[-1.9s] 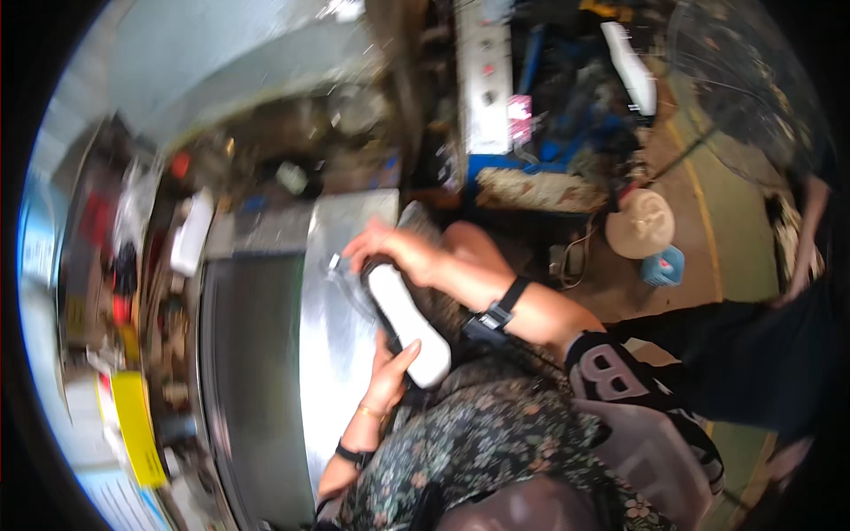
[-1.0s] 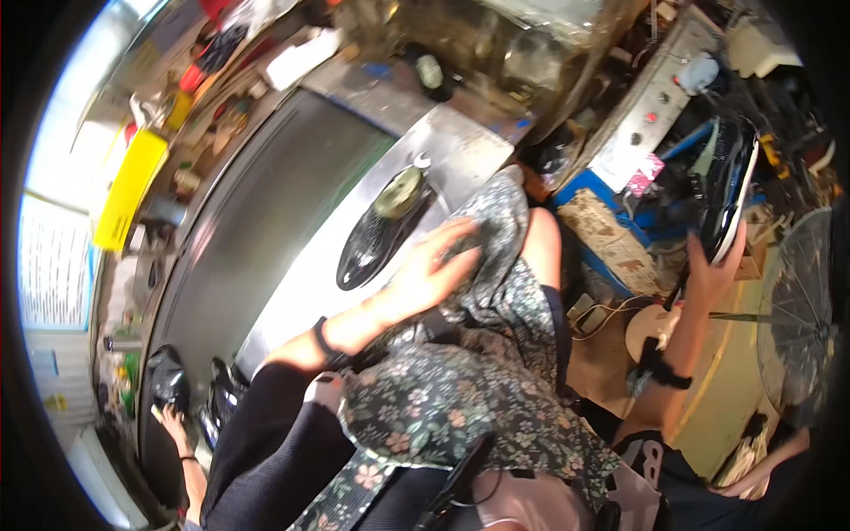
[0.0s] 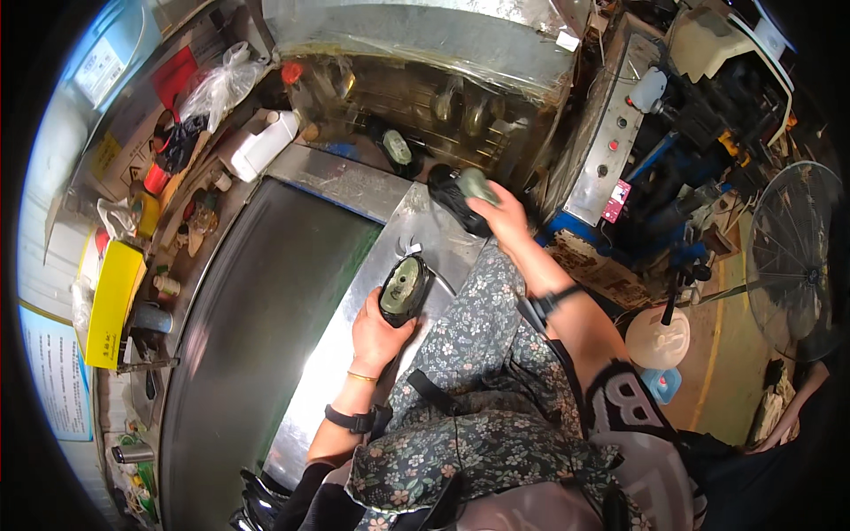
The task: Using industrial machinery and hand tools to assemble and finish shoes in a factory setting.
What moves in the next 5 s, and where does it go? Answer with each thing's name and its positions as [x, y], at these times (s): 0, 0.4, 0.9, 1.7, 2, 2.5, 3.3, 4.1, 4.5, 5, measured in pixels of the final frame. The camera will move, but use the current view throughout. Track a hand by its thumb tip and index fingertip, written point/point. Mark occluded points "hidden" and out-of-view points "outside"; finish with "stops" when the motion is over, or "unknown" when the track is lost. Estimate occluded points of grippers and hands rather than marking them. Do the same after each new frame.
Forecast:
black glossy shoe on a green last: [461, 198] [442, 159] stops
black glossy shoe on a green last: [404, 291] [441, 266] [734, 197] [736, 188] [729, 192] [727, 174] [736, 160] stops
left hand: [413, 320]/[380, 291] [427, 277]/[431, 267] [461, 357]/[468, 343] [460, 336]/[463, 329] [453, 334]/[457, 327] [453, 332]/[456, 332] [459, 325]/[460, 334] stops
right hand: [470, 200]/[476, 183] [457, 331]/[469, 270] [718, 237]/[738, 205] [727, 227]/[737, 193] [702, 214]/[720, 195] [703, 196]/[717, 176] [716, 176]/[726, 155] [718, 176]/[727, 154] [725, 170]/[732, 150] [728, 167]/[741, 157]

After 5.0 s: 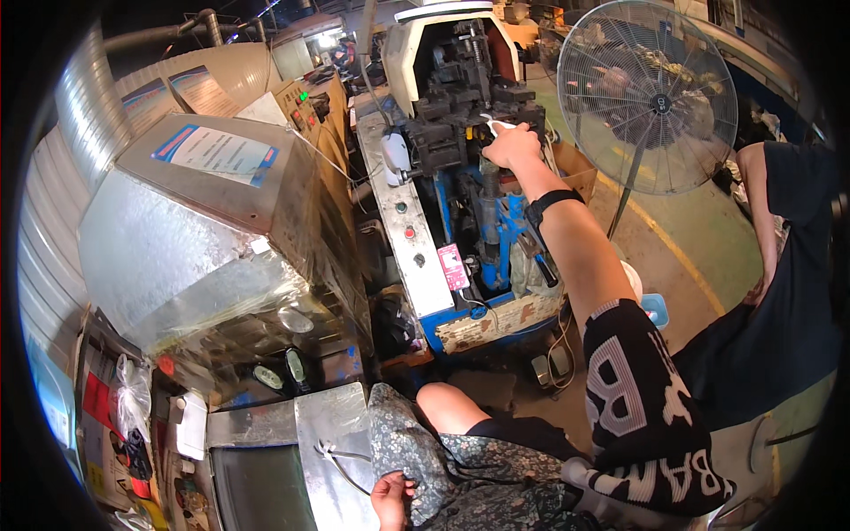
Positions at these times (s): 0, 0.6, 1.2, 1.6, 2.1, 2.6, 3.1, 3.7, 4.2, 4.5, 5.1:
black glossy shoe on a green last: [498, 134] [502, 137] [511, 176] [391, 447] [451, 465] [332, 340] [325, 355] stops
black shoe on a last with white insole: hidden hidden hidden hidden outside outside outside [433, 492] [427, 488] [415, 481] [398, 493]
left hand: [397, 478]/[404, 478] [397, 476]/[402, 473] [400, 474]/[404, 471] [350, 426]/[364, 408] [368, 496]/[362, 488] outside outside [352, 411]/[378, 398] [356, 420]/[373, 411] [368, 427]/[381, 419] [363, 453]/[356, 434]
right hand: [492, 151]/[499, 125] [495, 161]/[504, 133] [519, 225]/[526, 180] [449, 476]/[430, 411] [494, 421]/[475, 418] [342, 357]/[343, 329] [389, 445]/[383, 440] [378, 431]/[376, 416] [377, 448]/[370, 440] [394, 439]/[375, 432] [395, 442]/[384, 428]

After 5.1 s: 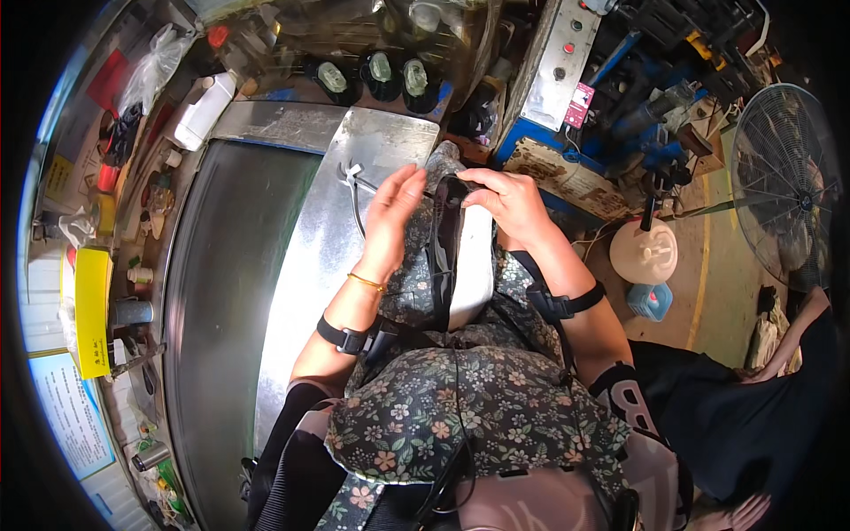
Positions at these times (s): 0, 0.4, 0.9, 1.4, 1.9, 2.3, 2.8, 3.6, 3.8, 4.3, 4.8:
black shoe on a last with white insole: [462, 255] [452, 243] [454, 249] [465, 243] [431, 249] [431, 240] [438, 251] [469, 290] [474, 309] stops
left hand: [419, 190]/[418, 168] [449, 198]/[437, 157] [446, 201]/[435, 176] [464, 195]/[450, 171] [411, 202]/[398, 228] [413, 227]/[405, 209] [433, 165]/[425, 179] [415, 247]/[422, 229] [478, 299]/[490, 283] [482, 306]/[492, 287] [486, 306]/[495, 273]
right hand: [464, 200]/[463, 177] [465, 228]/[460, 224] [482, 206]/[449, 221] [469, 223]/[474, 211] [434, 227]/[455, 204] [443, 228]/[461, 198] [431, 163]/[440, 172] [520, 263]/[513, 254] [507, 282]/[503, 269] [496, 278]/[498, 274] [352, 219]/[376, 200]

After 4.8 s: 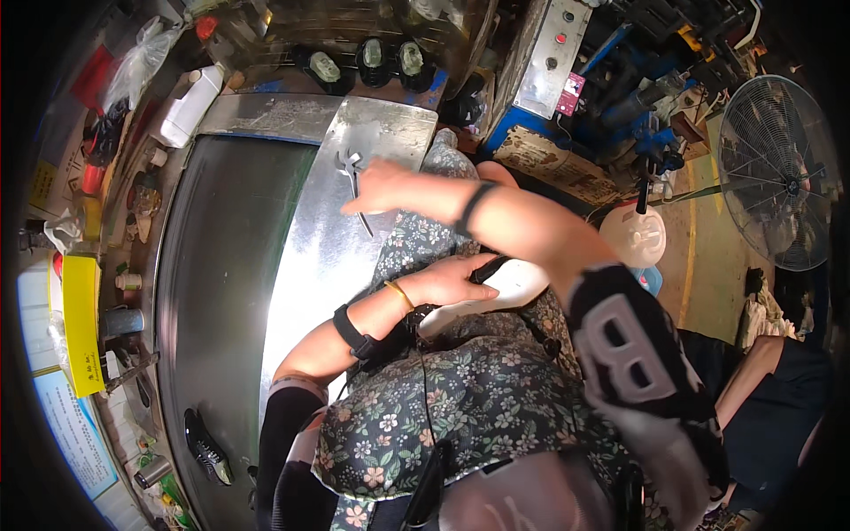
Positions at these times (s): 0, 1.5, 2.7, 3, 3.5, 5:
black shoe on a last with white insole: [481, 296] [481, 293] [482, 285] [469, 282] [466, 277] [707, 77]
metal lasting pliers: [357, 186] [542, 266] [522, 267] [439, 192] [363, 199] [363, 199]
left hand: [494, 294]/[498, 261] [501, 280]/[504, 259] [450, 321]/[467, 258] [415, 341]/[425, 268] [423, 322]/[415, 268] [446, 275]/[451, 260]
right hand: [350, 212]/[372, 191] [548, 290]/[550, 284] [524, 288]/[534, 294] [445, 222]/[454, 217] [485, 244]/[474, 233] [693, 103]/[705, 84]

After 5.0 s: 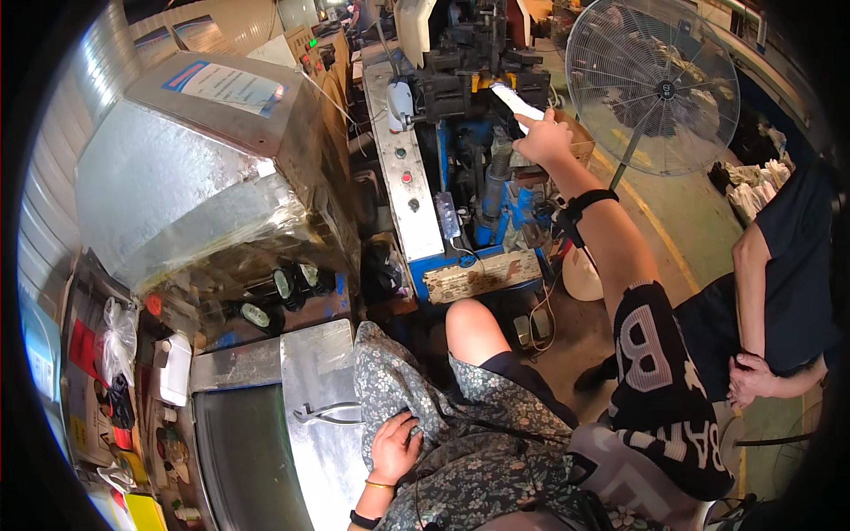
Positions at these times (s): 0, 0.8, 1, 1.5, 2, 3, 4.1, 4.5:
black shoe on a last with white insole: [517, 109] [525, 107] [514, 110] [514, 108] [513, 118] [504, 100] [504, 93] [509, 93]
right hand: [523, 145]/[522, 115] [530, 139]/[533, 113] [523, 138]/[520, 111] [527, 135]/[527, 108] [511, 158]/[516, 127] [496, 129]/[501, 104] [498, 121]/[502, 94] [501, 113]/[502, 89]

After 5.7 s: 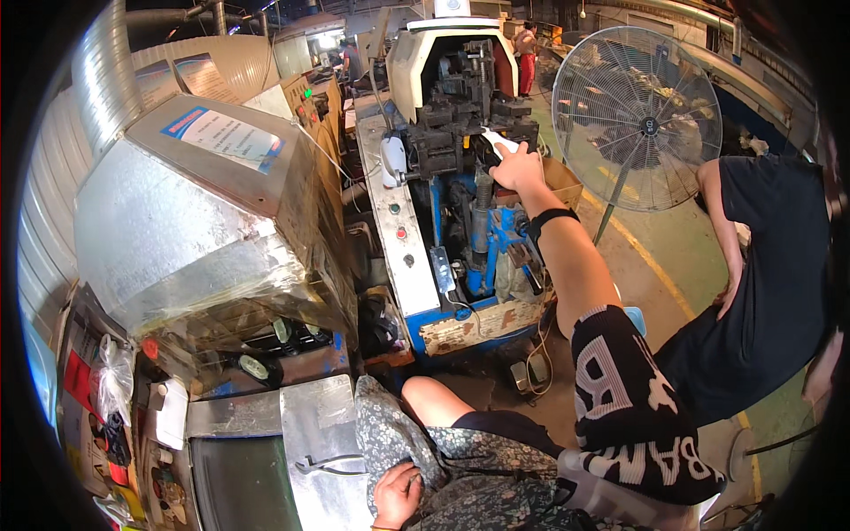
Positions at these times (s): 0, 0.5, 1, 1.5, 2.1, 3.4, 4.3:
black shoe on a last with white insole: [499, 149] [503, 170] [389, 415] [411, 517] [413, 468] [476, 451] [273, 342]
left hand: [419, 480]/[417, 473] [418, 479]/[418, 473] [322, 406]/[338, 388] [433, 524]/[396, 484] [366, 417]/[381, 406] [392, 462]/[391, 450] outside
right hand: [495, 172]/[501, 144] [504, 205]/[519, 166] [443, 462]/[434, 404] outside/[388, 501] [377, 423]/[369, 427] [511, 403]/[494, 406] [290, 373]/[286, 347]

